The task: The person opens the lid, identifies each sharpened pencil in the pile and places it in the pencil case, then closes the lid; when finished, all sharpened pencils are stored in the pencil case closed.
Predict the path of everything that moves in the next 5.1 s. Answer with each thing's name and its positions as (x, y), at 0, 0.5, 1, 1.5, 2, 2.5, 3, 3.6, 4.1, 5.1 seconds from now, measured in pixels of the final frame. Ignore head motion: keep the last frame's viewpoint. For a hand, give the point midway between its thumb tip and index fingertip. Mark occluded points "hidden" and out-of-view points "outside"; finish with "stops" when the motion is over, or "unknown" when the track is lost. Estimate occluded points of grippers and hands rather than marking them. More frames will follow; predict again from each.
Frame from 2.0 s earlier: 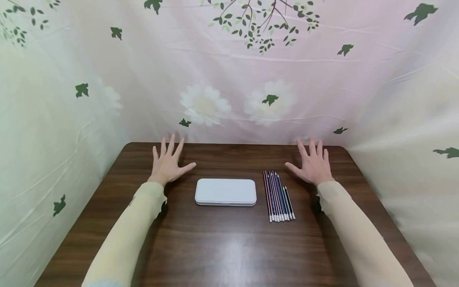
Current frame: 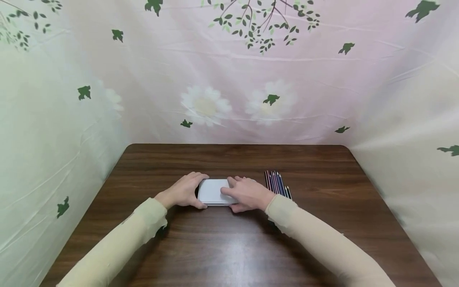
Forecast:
white pencil case: (227, 192) (227, 192) (227, 192) (228, 193) (229, 192) (230, 188) (230, 183) stops
right hand: (231, 202) (232, 200) (231, 197) (234, 192) (236, 190) (248, 170) (254, 166) (259, 168) (260, 172) (298, 198)

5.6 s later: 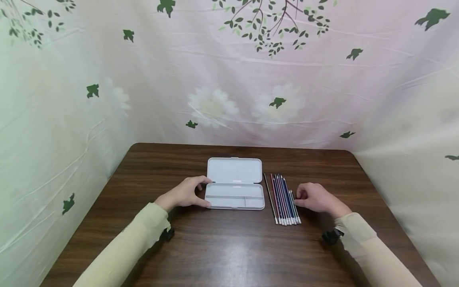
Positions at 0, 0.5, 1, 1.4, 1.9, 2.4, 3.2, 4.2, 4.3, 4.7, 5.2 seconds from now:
short dark pencil: (296, 206) (303, 205) (306, 202) (300, 193) (277, 191) (251, 194) (229, 203) (226, 205) stops
right hand: (301, 203) (304, 201) (306, 199) (300, 193) (274, 192) (247, 196) (225, 202) (253, 195) (259, 194) (284, 192) (295, 198)

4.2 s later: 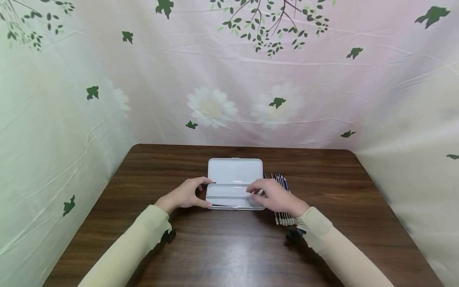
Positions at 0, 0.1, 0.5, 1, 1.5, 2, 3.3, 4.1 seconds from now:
short green pencil: (294, 209) (294, 209) (294, 209) (294, 209) (296, 208) (297, 209) (311, 208) (293, 193)
right hand: (253, 196) (259, 194) (284, 192) (295, 198) (296, 198) (298, 199) (308, 203) (290, 190)

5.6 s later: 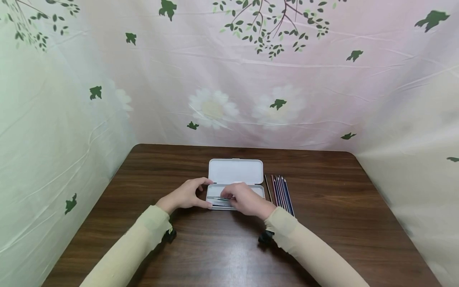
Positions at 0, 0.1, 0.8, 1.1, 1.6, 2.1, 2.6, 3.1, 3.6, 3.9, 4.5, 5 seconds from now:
long black and silver pencil: (289, 199) (289, 199) (289, 199) (289, 199) (289, 199) (293, 201) (298, 200) (297, 194) (276, 190) (259, 191) (239, 193) (235, 196)
right hand: (229, 200) (227, 200) (252, 195) (286, 191) (295, 197) (296, 197) (300, 197) (298, 193) (277, 190) (259, 191) (238, 192) (242, 193)

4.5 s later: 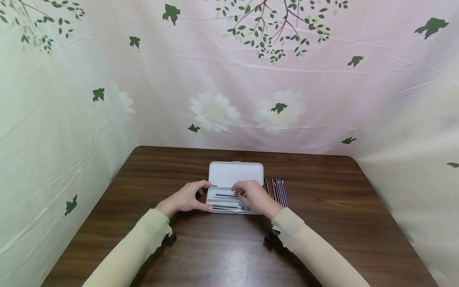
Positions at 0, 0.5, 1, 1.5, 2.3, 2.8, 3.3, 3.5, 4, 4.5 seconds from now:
long blue pencil: (288, 206) (288, 206) (288, 206) (288, 206) (289, 205) (295, 205) (296, 203) (297, 203) (293, 198) (278, 195)
right hand: (238, 195) (242, 197) (264, 196) (289, 203) (293, 203) (297, 203) (299, 202) (300, 202) (296, 198) (279, 195)

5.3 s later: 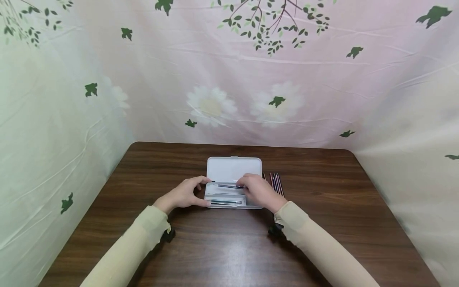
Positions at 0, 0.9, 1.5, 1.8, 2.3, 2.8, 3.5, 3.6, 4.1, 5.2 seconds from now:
right hand: (243, 189) (256, 189) (284, 193) (286, 196) (284, 194) stops

